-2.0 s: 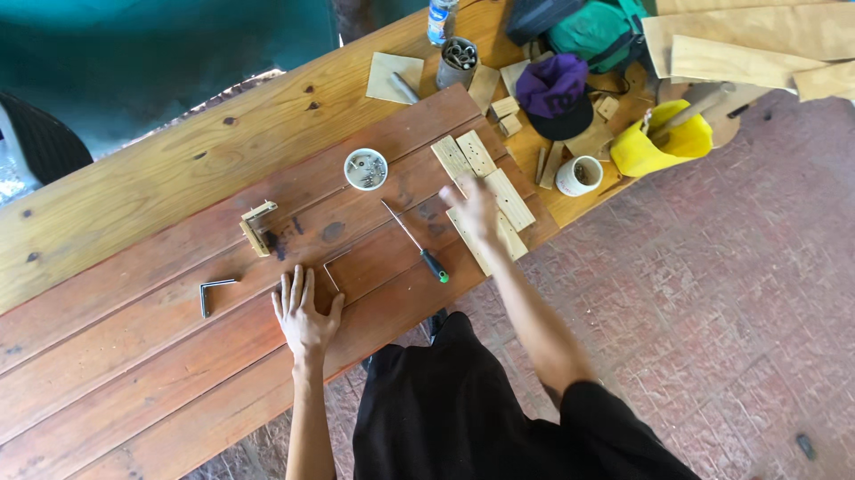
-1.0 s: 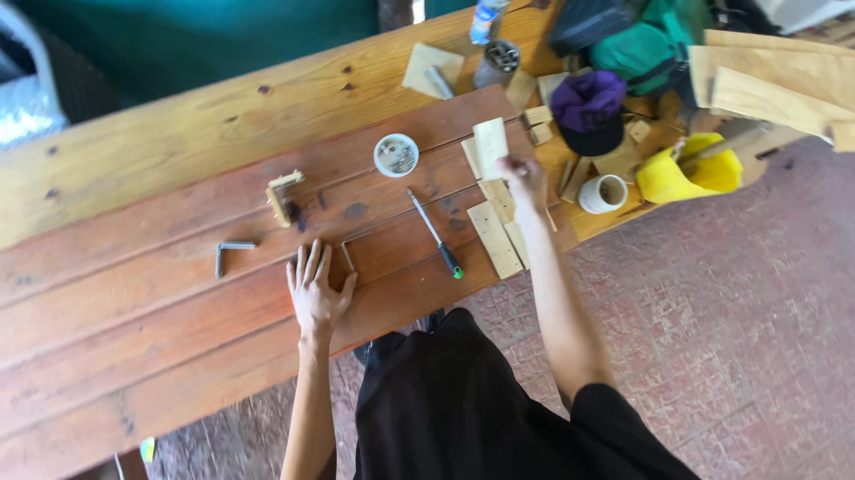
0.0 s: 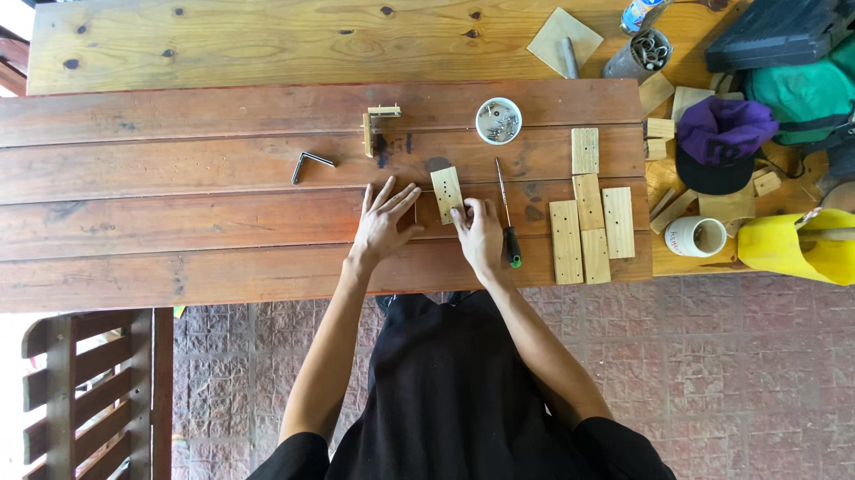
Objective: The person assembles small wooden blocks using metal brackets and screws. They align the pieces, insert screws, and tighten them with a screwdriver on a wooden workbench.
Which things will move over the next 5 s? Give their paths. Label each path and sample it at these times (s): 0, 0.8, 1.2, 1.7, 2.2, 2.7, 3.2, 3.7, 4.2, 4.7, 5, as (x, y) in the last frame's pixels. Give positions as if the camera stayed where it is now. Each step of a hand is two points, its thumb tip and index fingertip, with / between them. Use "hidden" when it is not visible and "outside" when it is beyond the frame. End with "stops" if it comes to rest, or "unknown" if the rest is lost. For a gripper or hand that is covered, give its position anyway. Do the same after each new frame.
small drilled wooden block: (448, 193) (434, 200) stops
left hand: (424, 234)/(419, 188) (408, 205)/(395, 186) (416, 190)/(417, 178) (414, 200)/(413, 186) (415, 200)/(415, 190) (415, 202)/(414, 191) (403, 200)/(401, 191) (411, 199)/(408, 189) stops
right hand: (453, 210)/(466, 203) (450, 215)/(452, 187) (451, 215)/(451, 193) stops

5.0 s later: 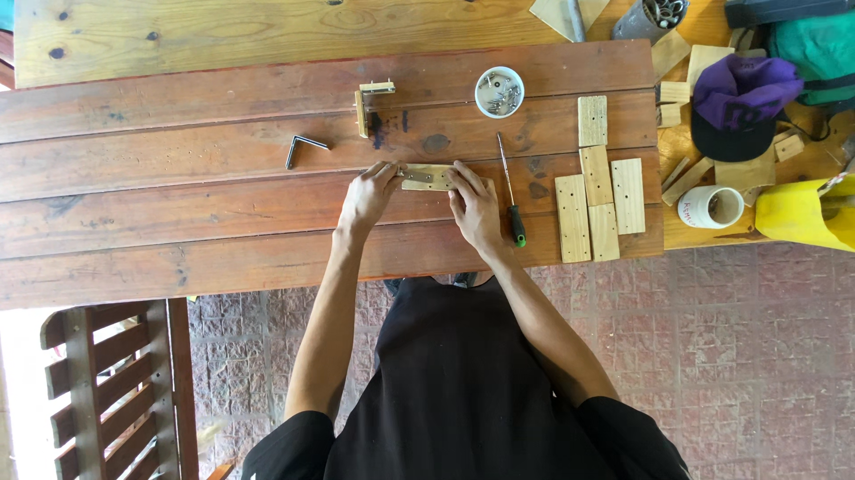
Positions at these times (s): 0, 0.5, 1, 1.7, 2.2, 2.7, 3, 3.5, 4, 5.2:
metal L-bracket: (417, 175) (414, 179) (428, 177) (426, 178) (432, 185) (433, 185) (432, 185) (433, 185) (432, 184) (443, 187)
left hand: (405, 178)/(403, 169) (397, 173)/(398, 166) (421, 183)/(416, 171) (413, 188)/(412, 170) (425, 192)/(425, 177) (425, 191)/(422, 181) (424, 193)/(419, 179) (424, 192)/(422, 177) (426, 191)/(421, 176) (462, 198)/(453, 191)

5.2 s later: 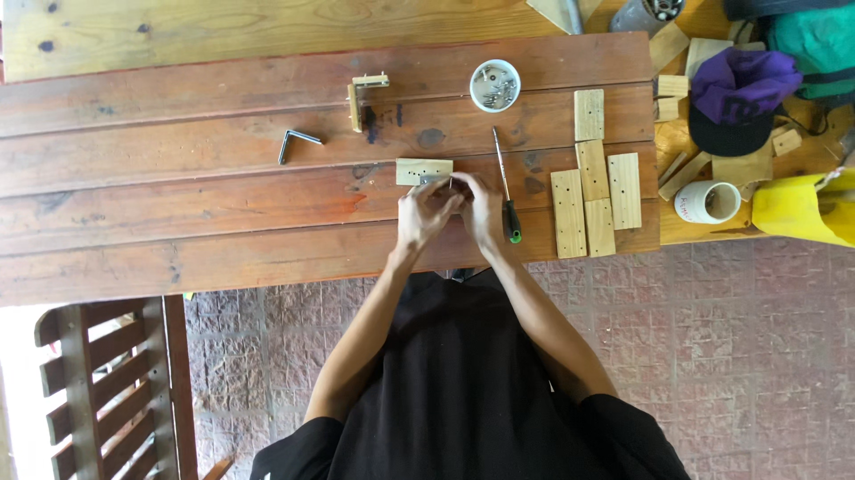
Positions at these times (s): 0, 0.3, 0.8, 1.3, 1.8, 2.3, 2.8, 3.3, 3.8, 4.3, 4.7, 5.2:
left hand: (457, 193)/(448, 186) (419, 188)/(420, 172) (423, 192)/(423, 176) stops
right hand: (455, 190)/(451, 174) (449, 174)/(456, 173) (450, 174)/(455, 173) (448, 183)/(454, 173) (452, 185)/(454, 173) (454, 184)/(455, 174) (465, 189)/(464, 165) (507, 84)/(504, 78) (487, 78)/(490, 79) (429, 155)/(429, 157) (434, 186)/(427, 173) (430, 188)/(429, 175)

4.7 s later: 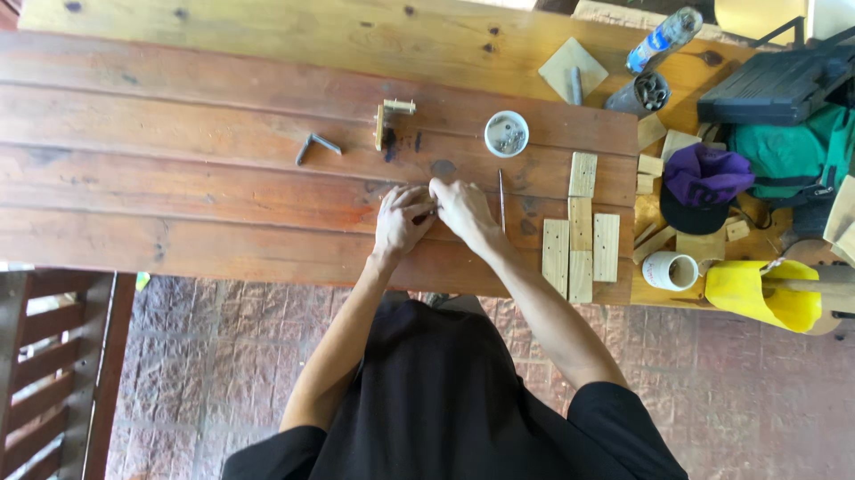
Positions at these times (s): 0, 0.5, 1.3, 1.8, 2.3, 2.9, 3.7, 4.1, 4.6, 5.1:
small drilled wooden block: hidden hidden hidden (440, 199) (446, 183) (443, 182) (445, 182) (445, 180) (438, 180) (432, 181)
screwdriver with black and green handle: (502, 213) (502, 213) (502, 213) (502, 213) (536, 218) (507, 190) (509, 193) (503, 187) hidden hidden
left hand: (436, 216)/(434, 206) (434, 215)/(435, 204) (435, 217)/(434, 205) (434, 213)/(431, 202) (439, 200)/(437, 194) (438, 198)/(438, 190) (440, 198)/(439, 191) stops
right hand: (440, 210)/(436, 197) (436, 212)/(438, 199) (434, 209)/(435, 204) (444, 214)/(454, 205) (509, 237)/(517, 225) (503, 195)/(499, 193) (507, 193)/(502, 199) (481, 188)/(481, 194) (452, 185)/(456, 193) (456, 175)/(457, 169)

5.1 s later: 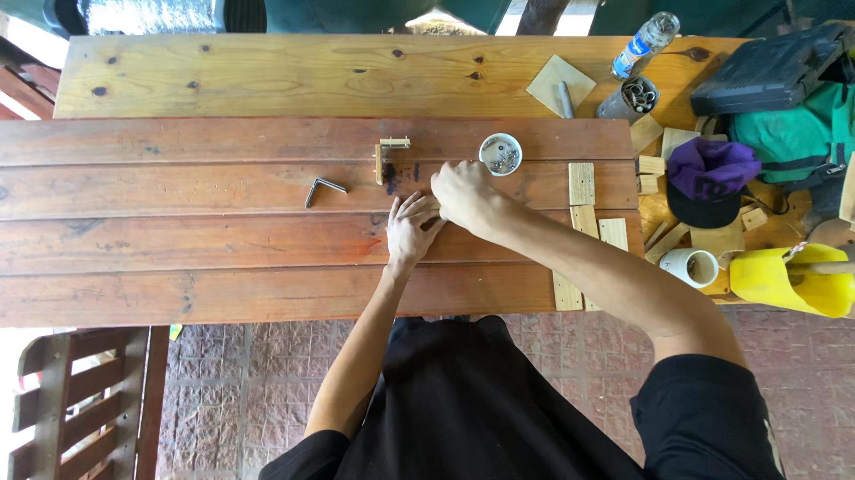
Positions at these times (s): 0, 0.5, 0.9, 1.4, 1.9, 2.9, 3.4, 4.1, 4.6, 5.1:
screwdriver with black and green handle: hidden hidden hidden hidden hidden hidden (450, 195) (463, 183) (461, 184) (459, 189)
right hand: (451, 200)/(451, 194) (455, 193)/(450, 184) (458, 194)/(456, 194) (454, 200)/(445, 200) (450, 204)/(444, 206) (440, 162)/(429, 188) (424, 173)/(437, 213) (429, 181)/(442, 210) (427, 184)/(445, 211) (435, 177)/(446, 205)

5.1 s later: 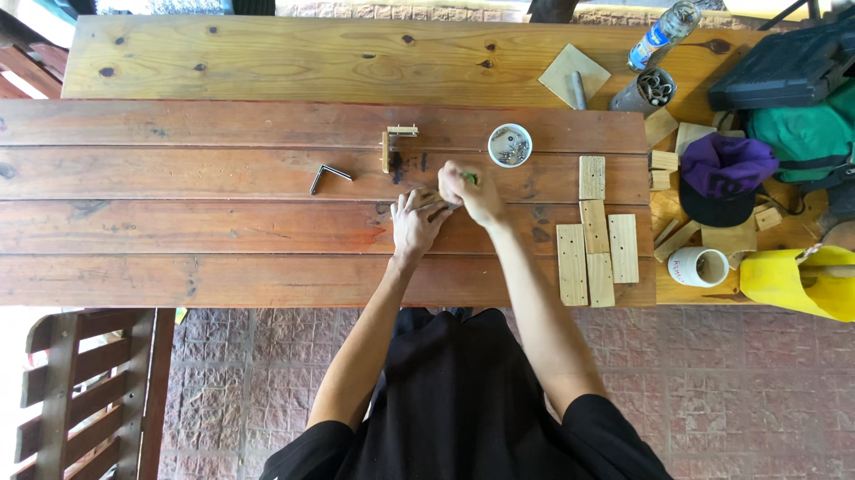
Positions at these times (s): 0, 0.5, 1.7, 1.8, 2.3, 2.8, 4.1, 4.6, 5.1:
small drilled wooden block: (436, 201) (438, 199) (456, 195) (457, 192) (457, 193) (458, 195) (450, 198) stops
screwdriver with black and green handle: (470, 179) (482, 183) (563, 253) (555, 252) (502, 256) (495, 263) stops
left hand: (451, 210)/(446, 205) (449, 214)/(446, 208) (468, 209)/(462, 189) (467, 207)/(464, 196) (461, 211)/(460, 201) stops
right hand: (446, 166)/(456, 195) (463, 167)/(454, 192) (552, 228)/(547, 254) (542, 229)/(540, 254) (461, 285)/(468, 284) (519, 182)/(515, 181) (468, 195)/(456, 176) (469, 193)/(451, 184) (463, 200)/(465, 193)

